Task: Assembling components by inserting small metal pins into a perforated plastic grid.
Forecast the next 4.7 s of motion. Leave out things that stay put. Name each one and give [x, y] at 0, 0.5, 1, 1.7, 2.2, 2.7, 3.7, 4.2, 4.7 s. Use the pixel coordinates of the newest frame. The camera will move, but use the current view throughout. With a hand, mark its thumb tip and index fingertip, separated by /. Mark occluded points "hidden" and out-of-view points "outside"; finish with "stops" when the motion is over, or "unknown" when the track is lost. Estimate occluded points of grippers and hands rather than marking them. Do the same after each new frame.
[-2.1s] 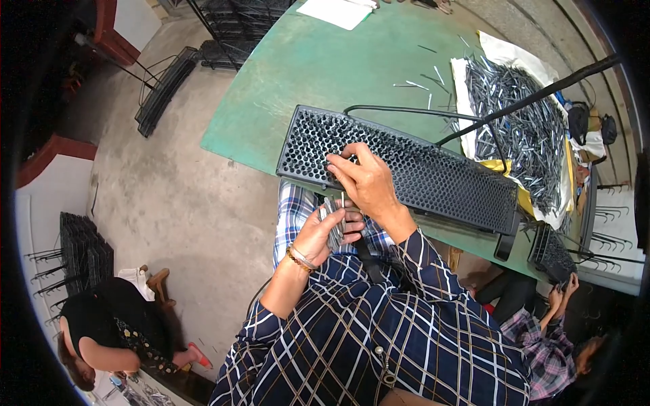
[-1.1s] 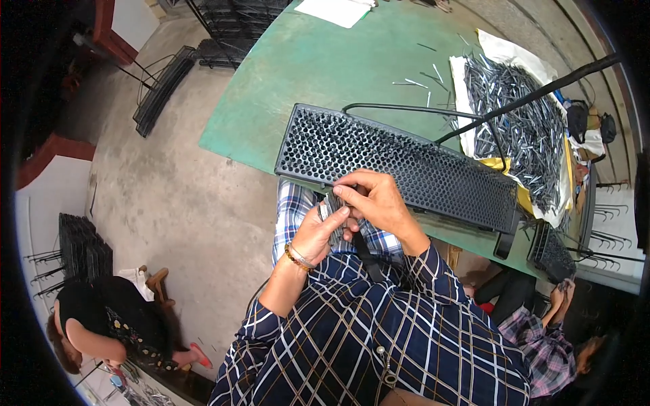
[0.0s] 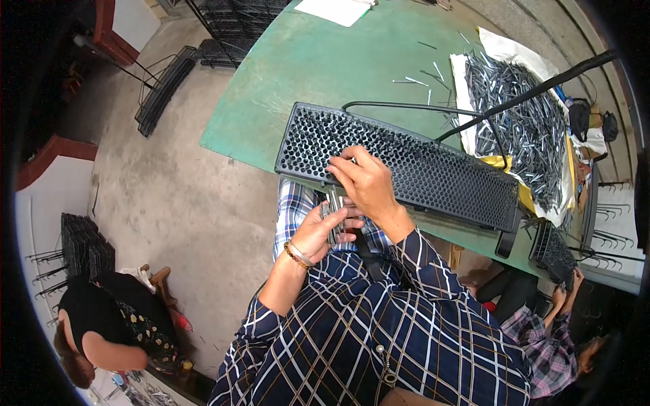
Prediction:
bundle of metal pins: [334, 215] [334, 216] [324, 214] [316, 209] [314, 210] [313, 214] [331, 223] [338, 218] [352, 215]
small pinch of metal pins: hidden [339, 195] [338, 182] [344, 171] hidden hidden hidden hidden hidden
left hand: [344, 209]/[353, 202] [346, 211]/[355, 204] [330, 200]/[339, 196] [327, 199]/[331, 198] [324, 204]/[329, 204] [321, 208]/[326, 209] [342, 216]/[352, 212] [352, 212]/[362, 212] [365, 206]/[374, 203]
right hand: [336, 170]/[338, 161] [338, 180]/[341, 181] [338, 164]/[340, 168] [346, 155]/[343, 152] [331, 156]/[331, 151] [322, 171]/[327, 164] [334, 171]/[336, 163] [344, 193]/[343, 191] [378, 145]/[376, 139]

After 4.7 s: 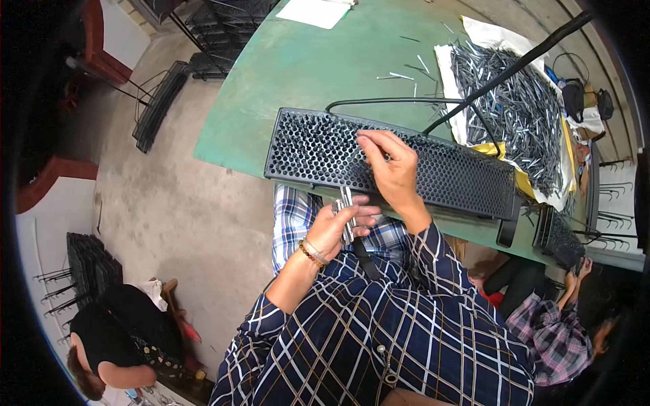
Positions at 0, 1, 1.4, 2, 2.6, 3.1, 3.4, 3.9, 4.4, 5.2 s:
bundle of metal pins: [344, 214] [338, 214] [336, 212] [338, 214] [331, 208] [330, 205] [327, 202] [328, 203] stops
small pinch of metal pins: hidden hidden [347, 186] [359, 159] [353, 180] [356, 184] [356, 181] [363, 158] hidden hidden
left hand: [356, 204]/[365, 201] [349, 201]/[362, 200] [344, 195]/[359, 196] [348, 199]/[362, 201] [340, 192]/[348, 190] [353, 199]/[352, 197] [348, 195]/[348, 192] [348, 198]/[349, 196] [349, 200]/[350, 197] [349, 205]/[354, 200]
right hand: [362, 143]/[360, 137] [342, 187]/[342, 185] [347, 174]/[347, 176] [363, 144]/[363, 140] [360, 158]/[359, 156] [360, 169]/[359, 168] [361, 170]/[359, 169] [368, 147]/[367, 142] [363, 147]/[362, 144] [364, 156]/[364, 151]

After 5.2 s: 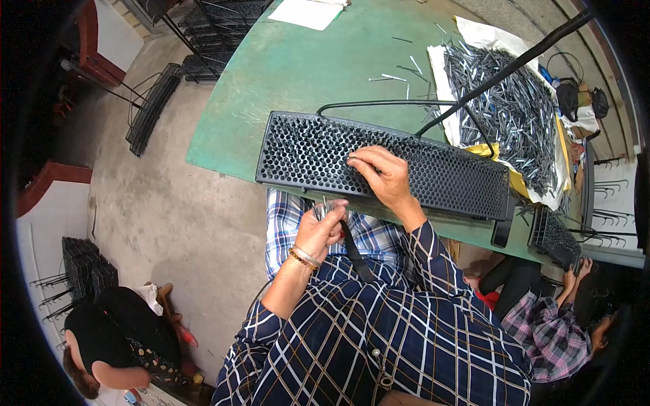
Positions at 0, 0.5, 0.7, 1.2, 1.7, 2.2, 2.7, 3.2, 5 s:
bundle of metal pins: [324, 209] [325, 211] [330, 212] [333, 213] [336, 218] [339, 220] [341, 222] [342, 221] [336, 215]
left hand: [341, 208]/[346, 204] [344, 211]/[348, 206] [350, 212]/[353, 206] [351, 215]/[356, 209] [351, 214]/[361, 212] [352, 216]/[362, 215] [355, 217]/[364, 213] [357, 219]/[365, 215] [349, 209]/[356, 206]

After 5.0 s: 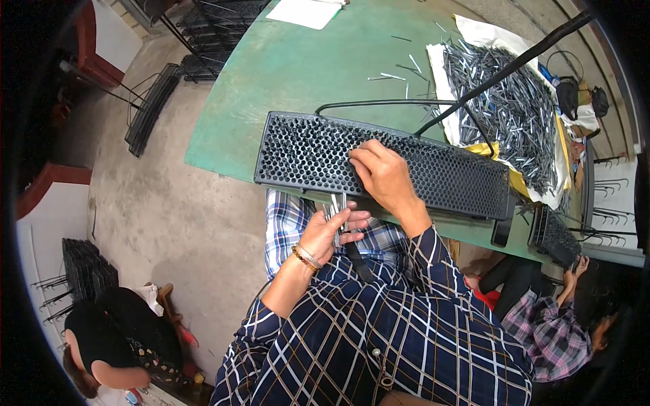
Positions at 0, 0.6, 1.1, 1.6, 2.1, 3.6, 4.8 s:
right hand: [358, 159]/[356, 152] [343, 196]/[342, 190] [348, 167]/[346, 161] [329, 163]/[330, 155] [339, 186]/[341, 184] [333, 164]/[338, 162] [319, 176]/[325, 171]

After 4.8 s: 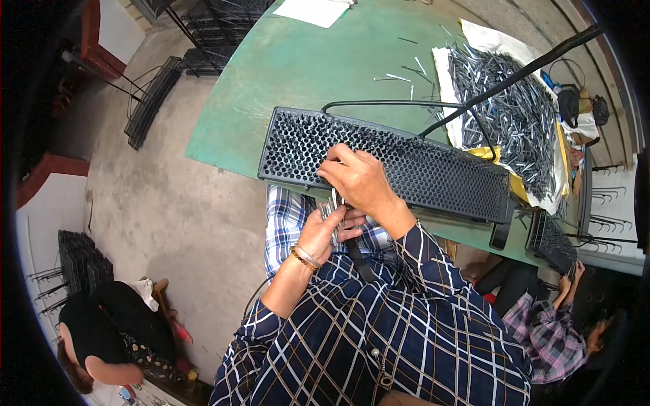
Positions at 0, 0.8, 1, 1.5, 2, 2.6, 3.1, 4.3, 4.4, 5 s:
right hand: [324, 174]/[330, 169] [355, 163]/[356, 155] [350, 164]/[352, 157] [358, 165]/[355, 158] [353, 191]/[351, 188] [352, 153]/[351, 145] [342, 165]/[342, 157] [354, 191]/[351, 189] [359, 180]/[357, 178] [372, 150]/[372, 141]

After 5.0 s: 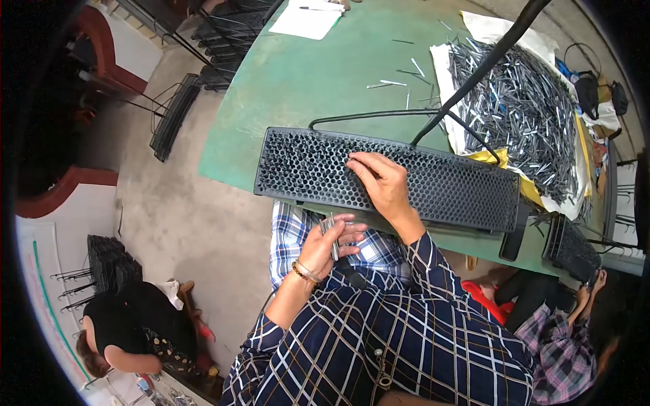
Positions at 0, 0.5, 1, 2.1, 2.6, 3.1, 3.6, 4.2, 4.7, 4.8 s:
left hand: [341, 220]/[353, 218] [347, 224]/[359, 221] [350, 231]/[363, 226] [341, 224]/[354, 219] [342, 241]/[354, 230] [343, 231]/[355, 227] stops
right hand: [355, 165]/[355, 155] [360, 166]/[359, 157] [358, 166]/[356, 161] [349, 184]/[347, 182] [343, 170]/[343, 165] [337, 179]/[338, 172] [337, 179]/[335, 170] [345, 180]/[339, 170] stops

